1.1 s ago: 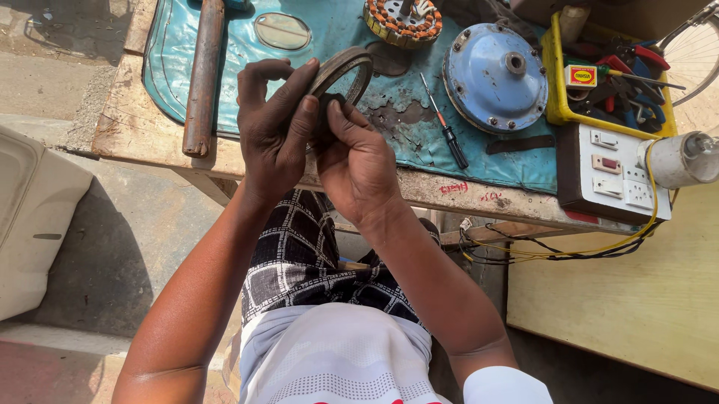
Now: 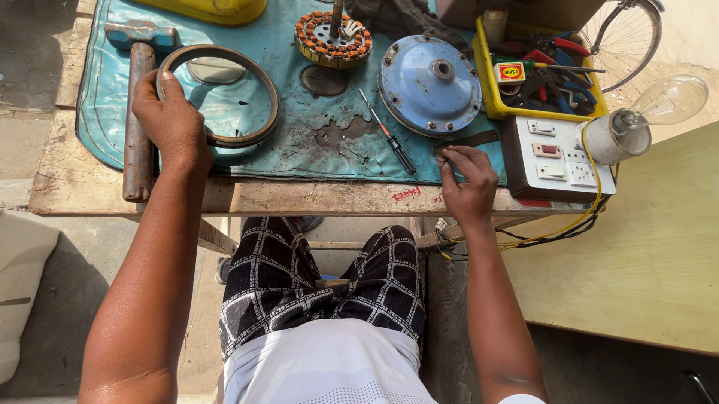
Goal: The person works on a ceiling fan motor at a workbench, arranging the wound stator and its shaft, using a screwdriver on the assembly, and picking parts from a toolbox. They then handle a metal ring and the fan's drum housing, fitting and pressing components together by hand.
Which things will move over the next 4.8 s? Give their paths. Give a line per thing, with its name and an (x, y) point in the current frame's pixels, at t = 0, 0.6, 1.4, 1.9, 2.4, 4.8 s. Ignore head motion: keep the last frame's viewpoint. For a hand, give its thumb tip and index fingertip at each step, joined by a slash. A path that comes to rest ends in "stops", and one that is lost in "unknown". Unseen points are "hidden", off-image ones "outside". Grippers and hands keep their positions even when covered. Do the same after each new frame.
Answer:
blue fan housing cover: (430, 84) (430, 84) (426, 75) (489, 52) (384, 159) hidden
left hand: (164, 70)/(171, 67) (237, 107)/(192, 73) (252, 137)/(217, 99) (281, 139)/(245, 91) (291, 135)/(329, 135) unknown
right hand: (442, 163)/(445, 149) (440, 135)/(483, 73) (424, 122)/(431, 37) (536, 68)/(533, 3) (475, 150)/(418, 126) outside

